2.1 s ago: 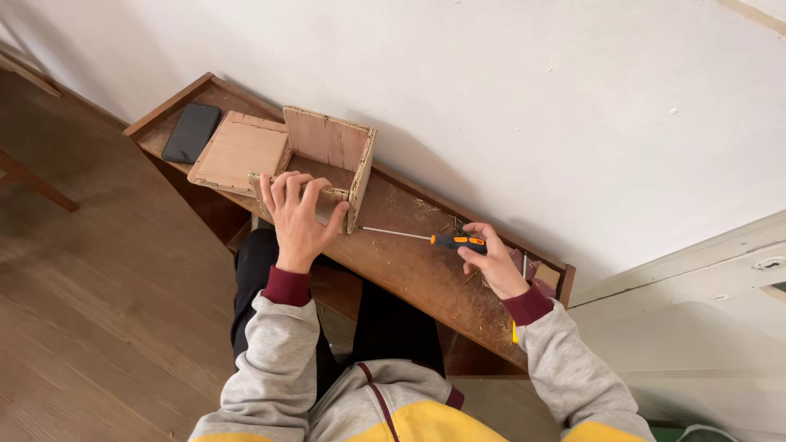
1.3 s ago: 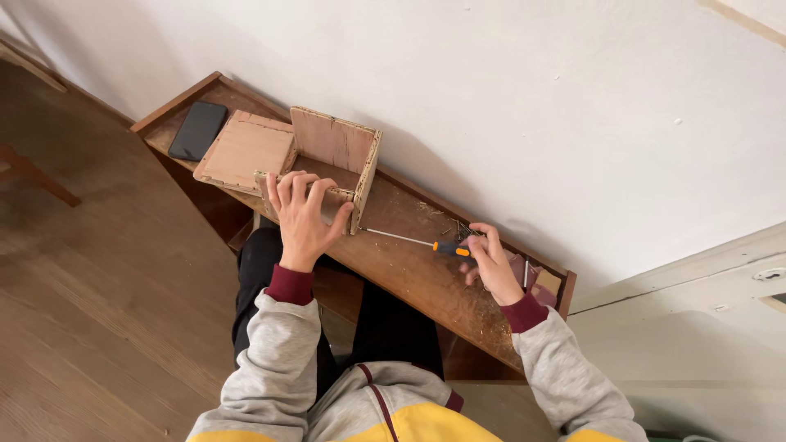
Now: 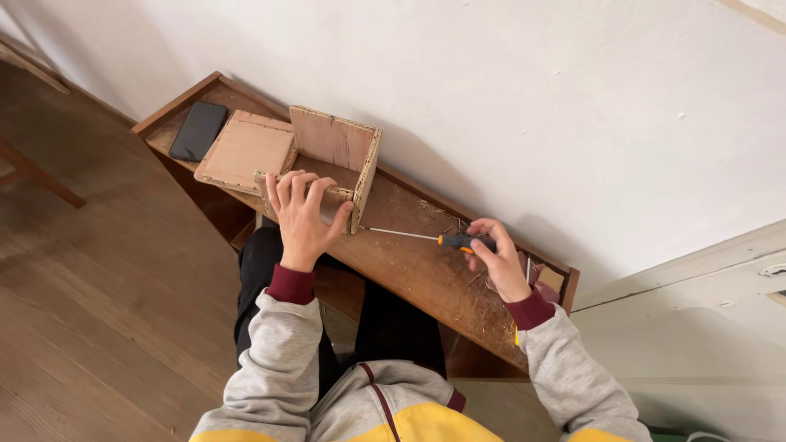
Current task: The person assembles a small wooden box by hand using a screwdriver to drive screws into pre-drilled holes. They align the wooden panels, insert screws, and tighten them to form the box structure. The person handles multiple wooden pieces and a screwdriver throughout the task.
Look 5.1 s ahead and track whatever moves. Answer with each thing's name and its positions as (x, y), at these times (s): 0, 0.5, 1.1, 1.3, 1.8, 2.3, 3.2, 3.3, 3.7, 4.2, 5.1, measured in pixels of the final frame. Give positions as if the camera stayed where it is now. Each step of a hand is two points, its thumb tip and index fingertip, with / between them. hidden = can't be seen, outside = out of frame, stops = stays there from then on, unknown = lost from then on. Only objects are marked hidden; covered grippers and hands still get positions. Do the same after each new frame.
left hand: (350, 203)/(332, 186) (351, 203)/(333, 184) (350, 223)/(357, 217) (353, 232)/(364, 228) (358, 230)/(363, 230) (353, 225)/(348, 187) stops

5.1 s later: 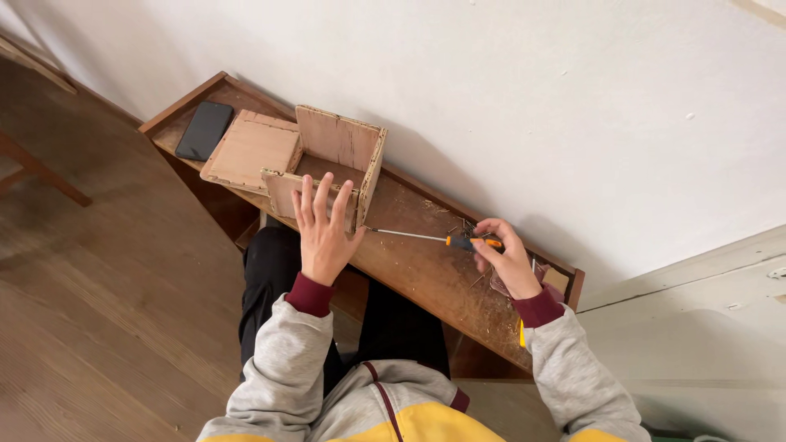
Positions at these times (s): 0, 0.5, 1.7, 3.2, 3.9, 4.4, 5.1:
screwdriver with black and orange handle: (447, 241) (446, 240) (493, 204) (444, 237) stops
left hand: (359, 227)/(351, 181) (354, 221)/(368, 208) (437, 233)/(447, 220) (355, 226)/(356, 189) stops
right hand: (476, 239)/(478, 228) (471, 246)/(468, 235) (525, 218)/(519, 215) (478, 235)/(469, 237) (474, 238)/(467, 237) (479, 235)/(478, 222) (473, 237)/(474, 224)

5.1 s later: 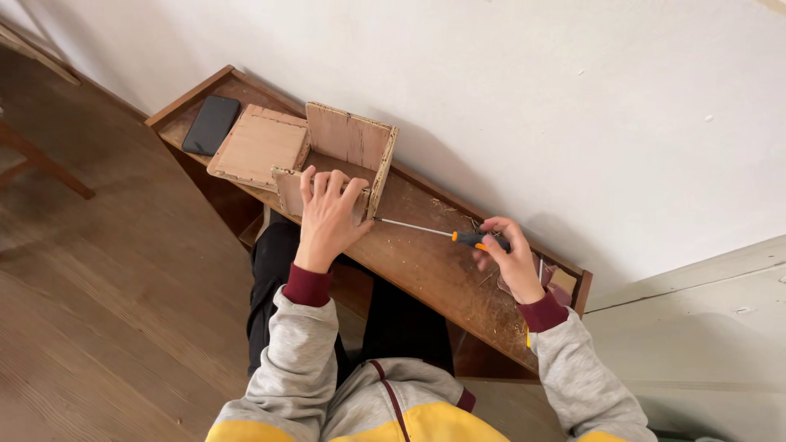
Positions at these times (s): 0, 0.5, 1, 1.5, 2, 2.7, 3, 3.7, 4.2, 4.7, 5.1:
screwdriver with black and orange handle: (453, 236) (454, 234) (458, 234) (459, 234) (459, 237) (461, 236) (483, 220) (512, 205) (465, 229) (459, 224) (458, 226)
left hand: (366, 227)/(363, 188) (366, 226)/(363, 188) (368, 225)/(365, 187) (369, 226)/(365, 186) (369, 226)/(367, 185) (371, 221)/(384, 195) (379, 218)/(377, 220) (471, 234)/(477, 231) (365, 217)/(365, 182) (373, 219)/(363, 190) (371, 219)/(363, 189)
right hand: (483, 237)/(484, 224) (479, 245)/(486, 222) (492, 241)/(497, 225) (499, 234)/(491, 226) (498, 234)/(496, 226) (489, 240)/(490, 229) (512, 229)/(514, 224) (538, 220)/(542, 222) (497, 228)/(501, 228) (489, 223)/(494, 223) (488, 224)/(491, 224)

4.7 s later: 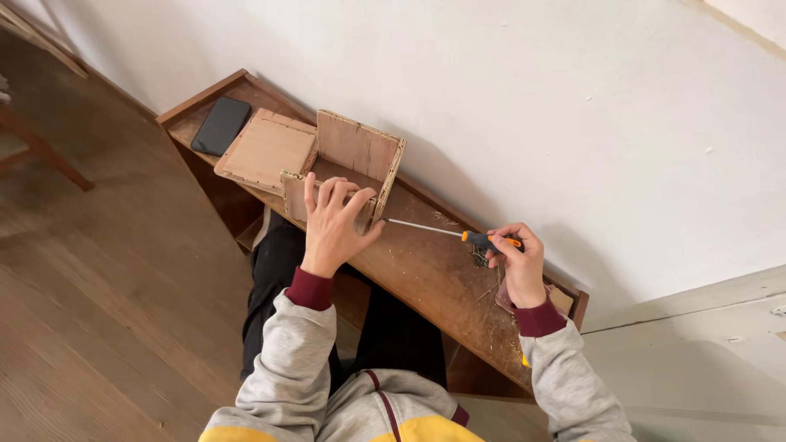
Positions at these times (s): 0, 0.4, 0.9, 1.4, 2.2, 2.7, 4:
right hand: (493, 236)/(497, 237) (492, 238)/(495, 238) (491, 234)/(487, 241) (491, 236)/(494, 233) (491, 232)/(480, 237) (486, 244)/(497, 231) (493, 240)/(506, 224)

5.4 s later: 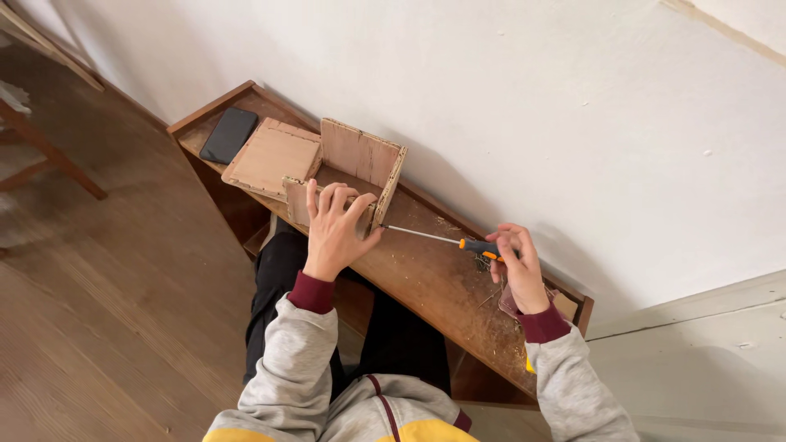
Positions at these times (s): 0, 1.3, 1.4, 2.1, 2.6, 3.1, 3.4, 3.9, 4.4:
left hand: (376, 233)/(371, 201) (376, 233)/(371, 200) (377, 233)/(371, 200) (377, 230)/(375, 198) (379, 227)/(386, 219) (381, 225)/(381, 226) (386, 226)/(384, 228) (389, 227)/(385, 227) (393, 226)/(389, 226)
right hand: (499, 239)/(498, 230) (497, 256)/(505, 226) (505, 240)/(500, 228) (493, 247)/(502, 227) (498, 239)/(498, 230) (502, 246)/(504, 233) (492, 244)/(491, 231) (496, 241)/(490, 231) (469, 264)/(470, 252)

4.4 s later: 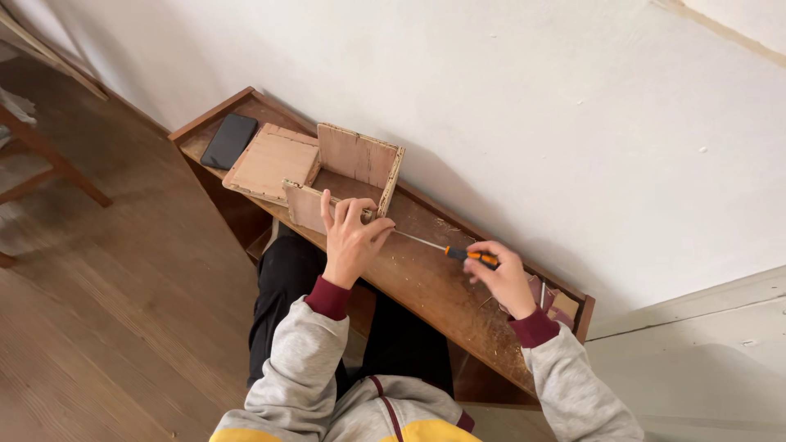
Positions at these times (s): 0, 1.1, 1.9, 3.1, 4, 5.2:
screwdriver with black and orange handle: (445, 249) (428, 260) stops
single plywood panel: (328, 214) (332, 209) (331, 208) (292, 189) (282, 161) (262, 160)
L-shaped pair of joined plywood panels: (371, 167) (371, 167) (371, 167) (371, 168) (367, 165) (344, 167)
left hand: (392, 227)/(388, 227) (395, 236)/(394, 224) (382, 228)/(393, 200) (265, 176)/(266, 176) (317, 172)/(276, 153) (333, 208)/(334, 209)
right hand: (468, 264)/(469, 252) (421, 233)/(419, 229) (481, 288)/(486, 296) (379, 200)/(380, 193) (377, 200)/(379, 197) (386, 195)/(390, 173)

